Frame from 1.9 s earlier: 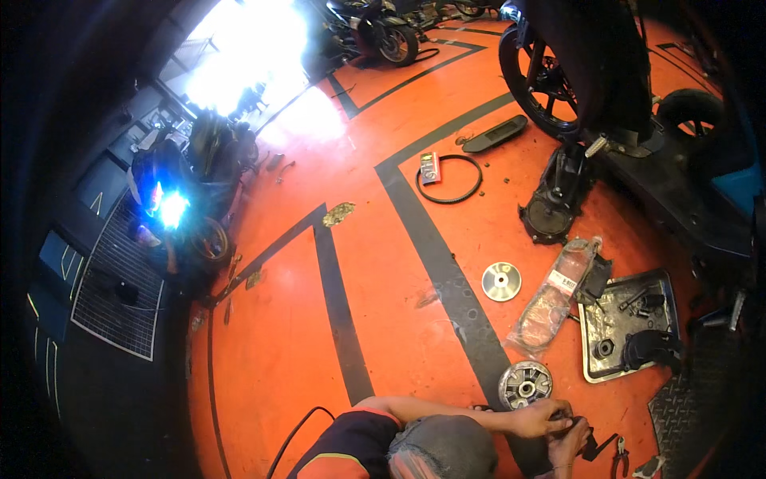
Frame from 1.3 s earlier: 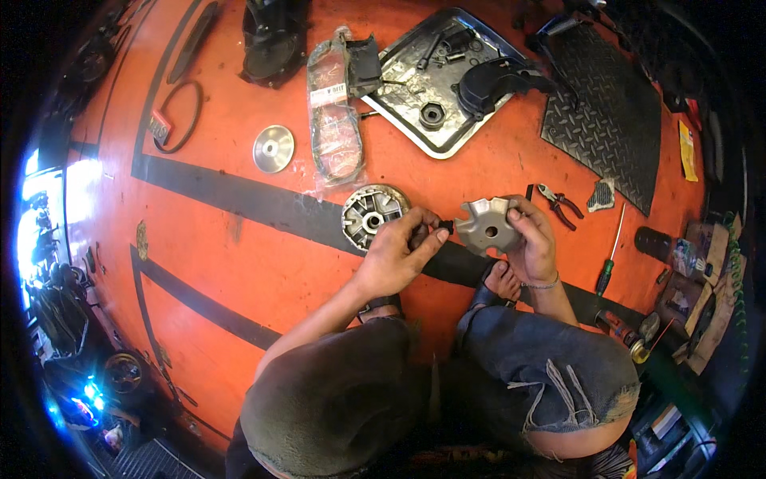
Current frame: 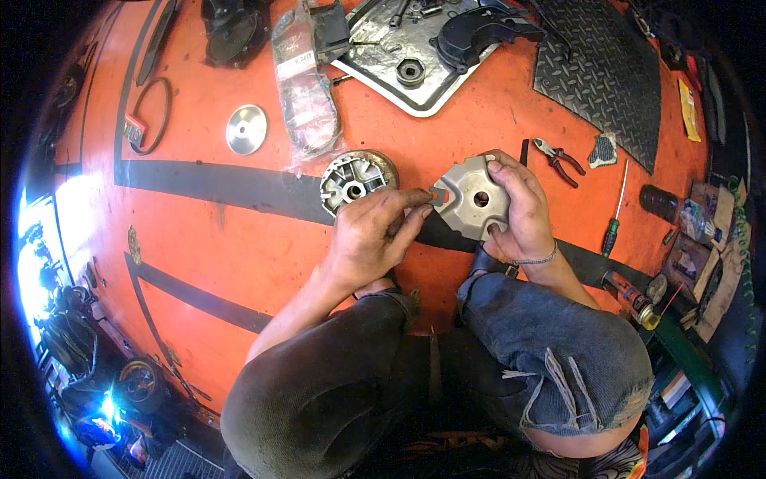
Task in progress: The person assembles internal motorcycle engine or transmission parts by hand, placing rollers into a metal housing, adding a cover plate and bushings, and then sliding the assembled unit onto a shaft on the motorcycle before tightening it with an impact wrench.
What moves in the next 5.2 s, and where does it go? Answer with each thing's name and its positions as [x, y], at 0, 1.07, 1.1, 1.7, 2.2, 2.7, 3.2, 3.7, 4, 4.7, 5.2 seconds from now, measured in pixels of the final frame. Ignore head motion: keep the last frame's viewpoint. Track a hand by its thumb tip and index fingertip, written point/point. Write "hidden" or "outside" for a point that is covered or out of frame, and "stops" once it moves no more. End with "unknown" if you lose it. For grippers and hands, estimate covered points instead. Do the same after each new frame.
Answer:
notched metal ramp plate: [475, 199] [474, 212] [473, 212] [469, 201] [454, 212] [460, 224] [465, 227] [460, 227] [458, 223] [459, 244] [471, 215]
small black slider clip: [436, 198] [440, 210] [439, 211] [439, 197] [439, 240] [455, 257] [467, 263] [459, 257] [459, 251] [470, 269] hidden
small black slider clip: hidden hidden hidden hidden hidden [410, 195] [427, 206] [427, 202] [428, 199] [431, 229] [469, 180]
left hand: [424, 213]/[424, 196] [433, 212]/[430, 206] [433, 212]/[431, 207] [382, 189]/[404, 168] [379, 169]/[412, 189] [405, 191]/[412, 183] [408, 192]/[408, 190] [415, 197]/[410, 192] [415, 197]/[409, 192] [437, 235]/[436, 227] [378, 180]/[395, 160]
right hand: [495, 164]/[473, 164] [483, 166]/[467, 183] [481, 167]/[466, 185] [477, 173]/[466, 169] [461, 200]/[455, 183] [462, 198]/[446, 195] [461, 201]/[445, 198] [456, 203]/[446, 199] [455, 206]/[448, 199] [445, 236]/[447, 224] [477, 222]/[468, 173]

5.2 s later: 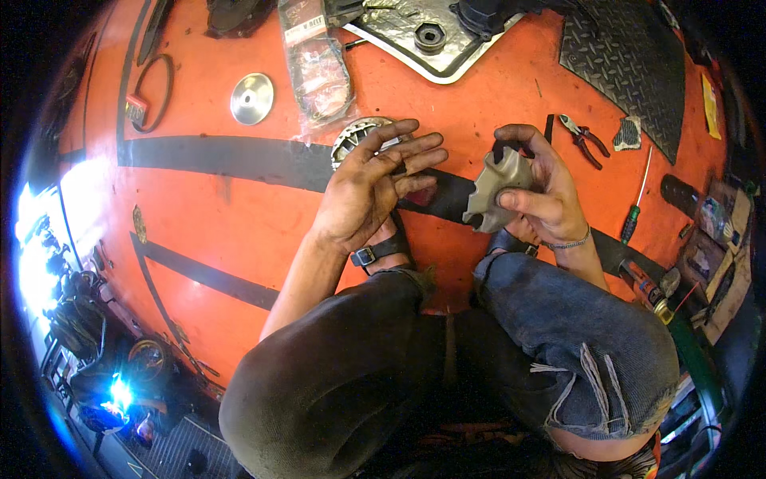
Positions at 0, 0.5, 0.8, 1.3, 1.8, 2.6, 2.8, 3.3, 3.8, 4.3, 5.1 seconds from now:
notched metal ramp plate: [499, 190] [466, 200] [456, 202] [454, 199] [456, 201] [466, 190] [467, 197] [442, 171] [371, 166] stops
small black slider clip: [399, 169] [416, 165] [426, 164] [438, 166] [437, 169] [447, 166] [450, 174] hidden hidden hidden hidden
left hand: [396, 149]/[414, 127] [410, 141]/[414, 149] [420, 153]/[425, 144] [431, 152]/[428, 132] [435, 167]/[437, 138] [442, 160]/[448, 160] [445, 173]/[443, 176] [410, 148]/[418, 159] [325, 175]/[324, 169] [351, 182]/[347, 163] [350, 180]/[348, 161]
right hand: [506, 199]/[495, 145] [463, 210]/[459, 185] [443, 205]/[443, 183] [445, 194]/[450, 183] [449, 196]/[444, 178] [451, 197]/[464, 182] [451, 193]/[474, 171] [438, 213]/[445, 172] [401, 198]/[382, 168] [403, 186]/[377, 163] [399, 166]/[382, 147]

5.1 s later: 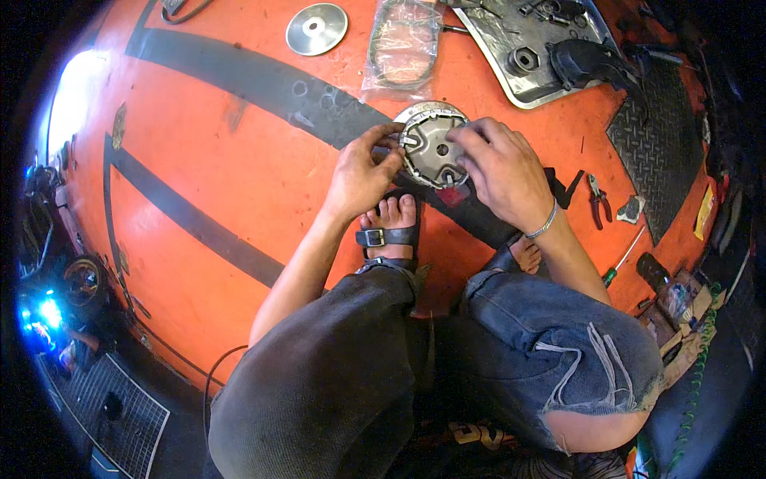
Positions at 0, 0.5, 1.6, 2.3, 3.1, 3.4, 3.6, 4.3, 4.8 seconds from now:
round variator pulley housing: [433, 144] [459, 128] [410, 160] [455, 244] [453, 235] [451, 232] [453, 232] [451, 233] [436, 243]
red grease packet: [452, 194] [452, 194] [493, 187] [505, 191] [497, 190] [494, 186] [494, 185] [500, 191] [510, 195]
left hand: [400, 155]/[399, 135] [427, 139]/[410, 94] [391, 141]/[400, 133] [467, 247]/[482, 210] [468, 235]/[469, 181] [462, 233]/[467, 178] [466, 231]/[469, 176] [453, 233]/[461, 184] [444, 243]/[451, 211]
right hand: [465, 163]/[458, 138] [476, 159]/[504, 130] [486, 204]/[504, 175] [495, 203]/[517, 176] [496, 217]/[502, 196] [494, 217]/[495, 199] [493, 218]/[494, 201] [523, 235]/[528, 203] [628, 191]/[633, 174]

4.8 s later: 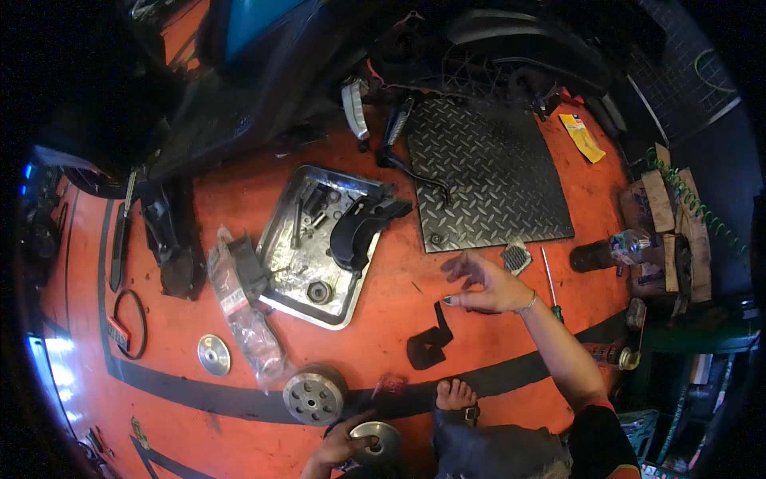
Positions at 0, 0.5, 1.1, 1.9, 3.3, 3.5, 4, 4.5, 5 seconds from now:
round variator pulley housing: [375, 444] [368, 435] [368, 433] [351, 437] [327, 404] [328, 405] [333, 407] [333, 415] [317, 415]
left hand: [378, 441]/[375, 415] [369, 438]/[365, 415] [364, 444]/[361, 415] [343, 426]/[335, 412] [329, 406]/[314, 381] [331, 408]/[314, 382] [332, 407]/[316, 382] [315, 411]/[314, 386] [296, 407]/[298, 393]
right hand: [454, 302]/[454, 275] [401, 81]/[408, 73] [407, 85]/[420, 77] [517, 128]/[472, 129] [371, 456]/[347, 404] [376, 451]/[349, 403] [378, 447]/[349, 410] [447, 432]/[388, 407] [384, 374]/[366, 345]

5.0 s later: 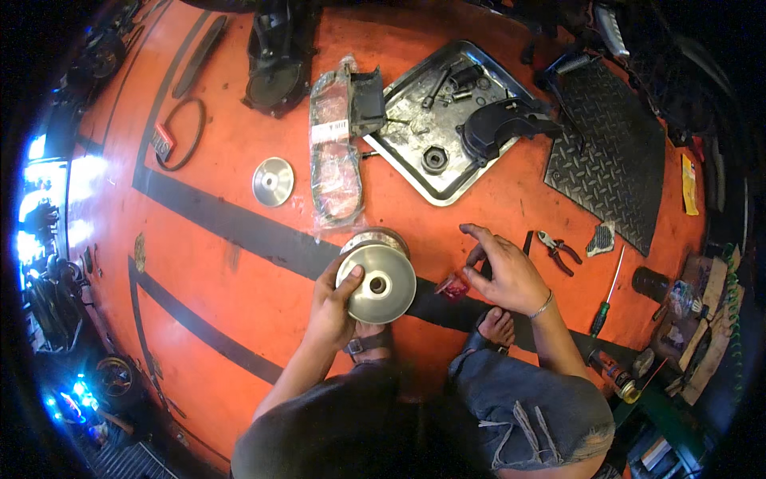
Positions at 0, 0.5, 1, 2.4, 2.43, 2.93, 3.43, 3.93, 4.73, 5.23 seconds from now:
round variator pulley housing: [377, 284] [365, 289] [363, 293] [392, 302] [392, 303] [410, 302] [408, 291] [409, 285] [404, 286] [400, 281]
shiny steel bushing: [462, 95] [470, 96] [478, 97] [515, 254] [514, 256] [433, 314] [424, 307] hidden hidden [409, 291]
left hand: [361, 267]/[365, 252] [344, 273]/[349, 260] [344, 278]/[347, 265] [378, 284]/[383, 265] [378, 284]/[383, 264] [398, 286]/[399, 263] [403, 281]/[395, 255] [407, 279]/[399, 257] [400, 276]/[397, 252] [391, 269]/[390, 246]
right hand: [470, 271]/[467, 233] [468, 98]/[446, 70] [477, 107]/[495, 67] [518, 276]/[606, 189] [519, 278]/[604, 188] [441, 325]/[468, 274] [435, 322]/[421, 303] [434, 322]/[408, 310] [417, 313]/[413, 282] [412, 310]/[416, 281]

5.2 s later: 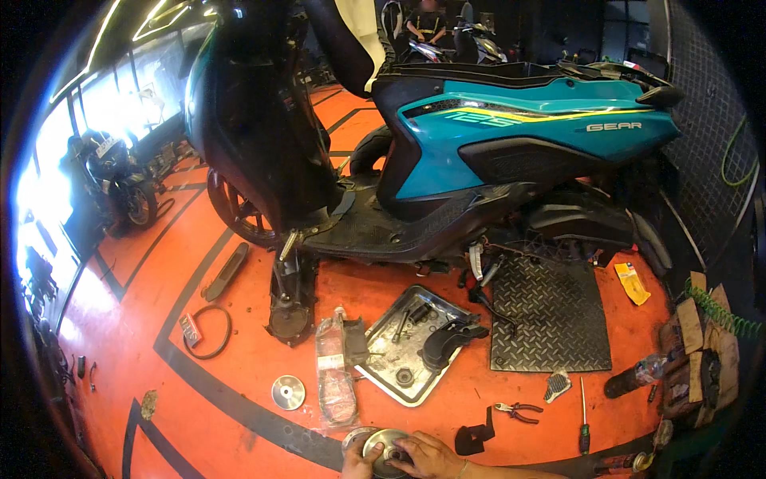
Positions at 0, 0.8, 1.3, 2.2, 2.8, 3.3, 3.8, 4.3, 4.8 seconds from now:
round variator pulley housing: [388, 453] [389, 451] [395, 441] [501, 257] [501, 237] [501, 229] [504, 227] [494, 220] hidden
shiny steel bushing: [393, 453] [394, 454] [393, 444] [500, 263] [499, 243] [502, 233] hidden hidden hidden
left hand: [380, 444]/[378, 432] [380, 442]/[376, 429] [386, 429]/[385, 417] [502, 262]/[499, 279] [497, 241]/[498, 244] [500, 233]/[503, 234] [507, 226]/[510, 228] [495, 218]/[503, 220] [501, 221]/[503, 234]
right hand: [396, 463]/[393, 440] [410, 436]/[421, 418] [426, 438]/[422, 421] [522, 269]/[529, 259] [522, 245]/[522, 234] [526, 255]/[535, 248] [494, 378]/[502, 370] [490, 395]/[495, 387] [508, 405]/[513, 397]

